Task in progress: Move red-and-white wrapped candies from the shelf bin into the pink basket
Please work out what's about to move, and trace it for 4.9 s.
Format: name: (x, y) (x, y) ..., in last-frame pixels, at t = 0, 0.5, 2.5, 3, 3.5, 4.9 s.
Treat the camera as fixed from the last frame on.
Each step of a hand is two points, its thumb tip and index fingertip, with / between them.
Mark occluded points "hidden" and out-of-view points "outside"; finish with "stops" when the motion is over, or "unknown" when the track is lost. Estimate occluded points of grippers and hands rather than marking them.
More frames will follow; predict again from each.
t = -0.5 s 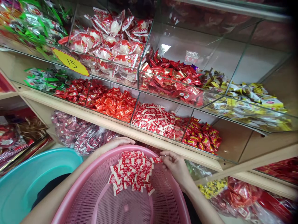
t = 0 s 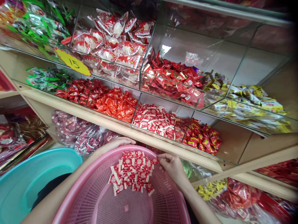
right hand: (158, 158)/(156, 159) (155, 159)/(154, 160) (153, 159)/(150, 166) (152, 159)/(151, 163) (154, 157)/(152, 156) (144, 167)/(140, 163)

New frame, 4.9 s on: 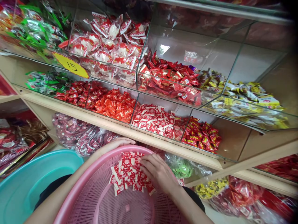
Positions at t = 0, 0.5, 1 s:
right hand: (144, 167)/(140, 163) (148, 156)/(148, 157) (148, 152)/(147, 155)

